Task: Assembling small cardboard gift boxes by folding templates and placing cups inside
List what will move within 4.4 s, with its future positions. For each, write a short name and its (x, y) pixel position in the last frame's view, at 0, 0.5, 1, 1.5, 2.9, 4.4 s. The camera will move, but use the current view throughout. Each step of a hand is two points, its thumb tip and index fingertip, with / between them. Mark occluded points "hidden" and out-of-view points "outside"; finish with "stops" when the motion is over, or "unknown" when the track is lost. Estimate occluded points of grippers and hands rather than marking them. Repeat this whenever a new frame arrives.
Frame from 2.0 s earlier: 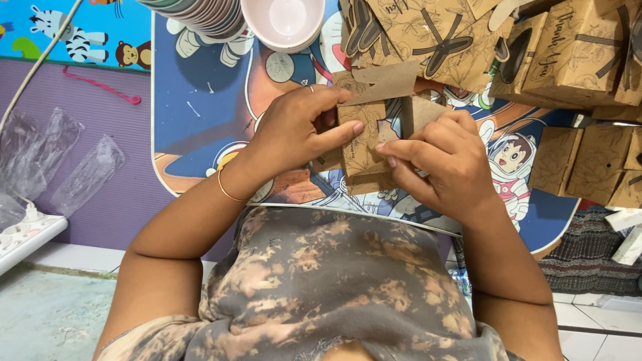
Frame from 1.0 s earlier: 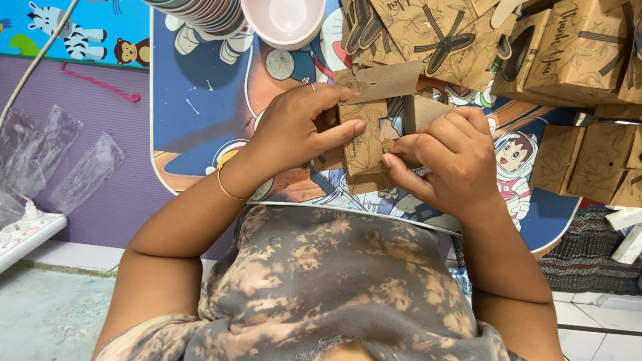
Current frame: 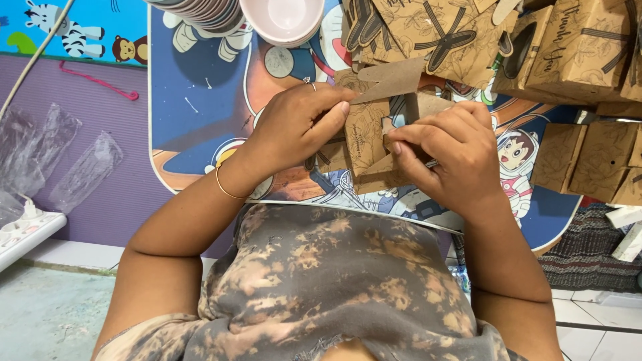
brown cardboard gift box: (375, 132) (376, 132) (376, 133) (377, 132) (397, 138) (392, 144)
left hand: (345, 106)/(356, 97) (344, 108)/(357, 99) (344, 107)/(356, 100) (346, 107)/(355, 101) (363, 186)/(382, 76) (357, 180)/(376, 91)
right hand: (392, 137)/(393, 135) (393, 132)/(395, 130) (394, 131)/(395, 130) (391, 134)/(393, 130) (435, 109)/(436, 94) (435, 119)/(418, 122)

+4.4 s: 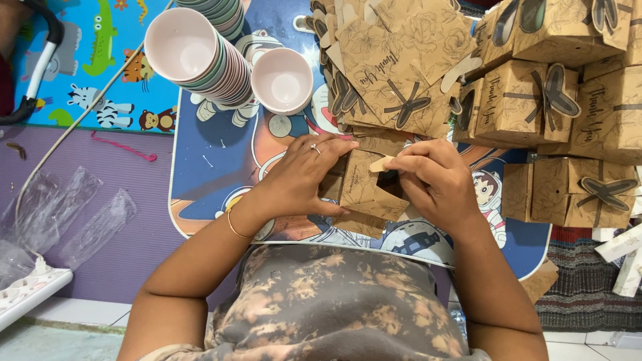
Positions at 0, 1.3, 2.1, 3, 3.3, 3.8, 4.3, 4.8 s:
right hand: (402, 163)/(389, 166) (404, 165)/(391, 167) (410, 177)/(398, 176) (407, 173)/(396, 173) stops

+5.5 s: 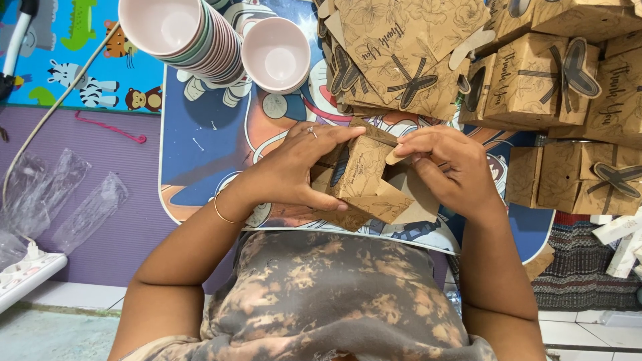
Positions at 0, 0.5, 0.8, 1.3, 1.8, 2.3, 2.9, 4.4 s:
left hand: (344, 214)/(362, 131) (334, 206)/(361, 133) (329, 202)/(361, 131) (332, 200)/(365, 140) (334, 200)/(364, 140) (335, 202)/(364, 141) stops
right hand: (414, 151)/(398, 152) (416, 154)/(398, 153) (408, 160)/(393, 158) (399, 166)/(388, 161) (401, 157)/(391, 153) (410, 156)/(390, 158) (403, 164)/(391, 171) (400, 172)/(391, 162)

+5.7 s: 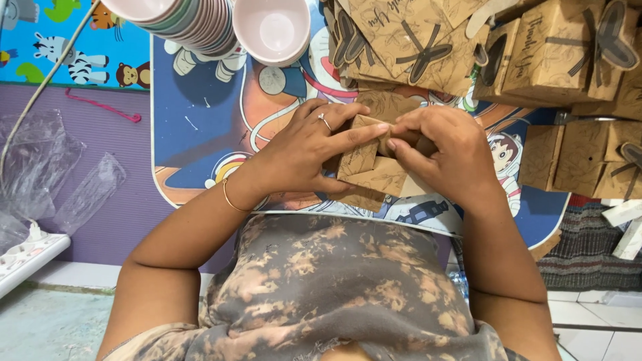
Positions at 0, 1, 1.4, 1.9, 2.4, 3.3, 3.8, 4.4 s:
left hand: (350, 193)/(382, 130) (353, 190)/(374, 118) (351, 190)/(374, 124) stops
right hand: (394, 140)/(397, 132) (388, 168)/(391, 146) (419, 135)/(419, 121) (418, 131)/(419, 124) (397, 166)/(400, 142) (393, 167)/(393, 146) stops

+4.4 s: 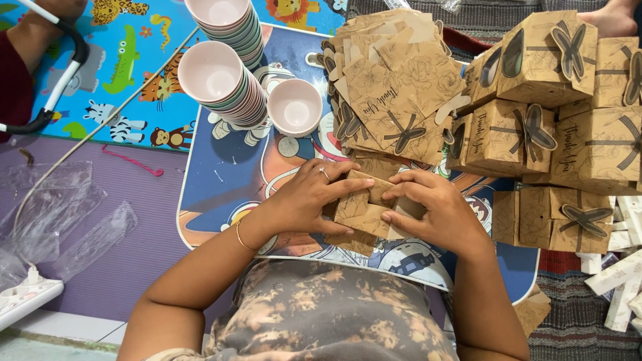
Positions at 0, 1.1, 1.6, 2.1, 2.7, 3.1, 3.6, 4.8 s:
right hand: (383, 215)/(385, 198) (385, 216)/(384, 198) (403, 201)/(405, 189) (418, 201)/(407, 194) (388, 211)/(388, 194) (384, 209)/(390, 195) (385, 210)/(396, 197) (379, 205)/(378, 189)

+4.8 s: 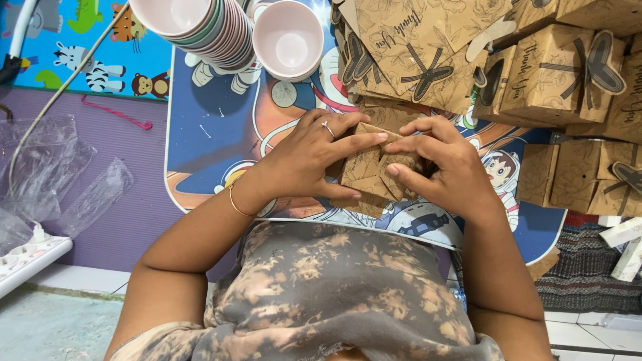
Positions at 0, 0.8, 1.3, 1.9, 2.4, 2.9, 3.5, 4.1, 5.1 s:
left hand: (358, 201)/(384, 138) (357, 204)/(375, 119) (357, 205)/(377, 120) (357, 203)/(380, 127) (356, 202)/(379, 126) (358, 204)/(381, 126) (360, 206)/(382, 126) (359, 203)/(380, 132) (361, 205)/(380, 125)
right hand: (391, 165)/(390, 146) (392, 164)/(391, 150) (392, 163)/(392, 154) (387, 165)/(386, 151) (398, 161)/(400, 142) (394, 159)/(398, 152) (400, 148)/(408, 141) (399, 161)/(400, 127) (390, 180)/(391, 124)

